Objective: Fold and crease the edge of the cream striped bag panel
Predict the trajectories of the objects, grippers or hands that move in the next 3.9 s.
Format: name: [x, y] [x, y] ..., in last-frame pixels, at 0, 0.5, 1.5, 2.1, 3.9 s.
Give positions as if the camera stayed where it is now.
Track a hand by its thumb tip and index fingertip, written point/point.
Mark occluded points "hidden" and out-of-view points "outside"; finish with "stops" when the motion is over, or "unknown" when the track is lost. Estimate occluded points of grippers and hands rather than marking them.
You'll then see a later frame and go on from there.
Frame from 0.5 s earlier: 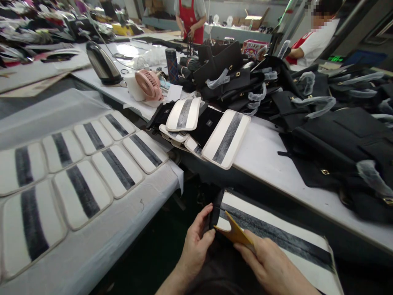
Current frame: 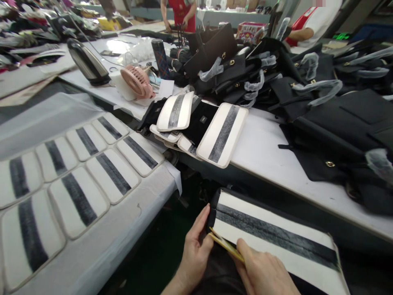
black bag with cream striped panel: [274, 234] [273, 236] [269, 234] [269, 235] [266, 235]
yellow creasing tool: [227, 247] [228, 221] [229, 177] [217, 182] [288, 159]
left hand: [213, 233]/[209, 208] [217, 231]/[212, 203] [222, 193]/[228, 189] [223, 197]/[230, 194] [230, 192]/[227, 189]

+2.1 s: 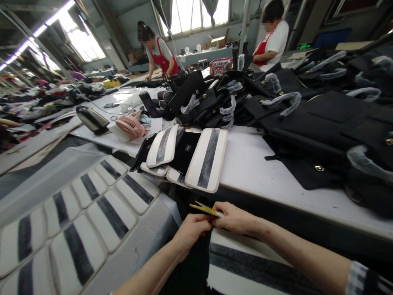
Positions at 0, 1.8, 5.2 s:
yellow creasing tool: [208, 210] [278, 172] [278, 172]
left hand: [211, 228]/[219, 223] [219, 220]/[219, 216] unknown
right hand: [218, 226]/[214, 221] [344, 256]/[322, 245] unknown

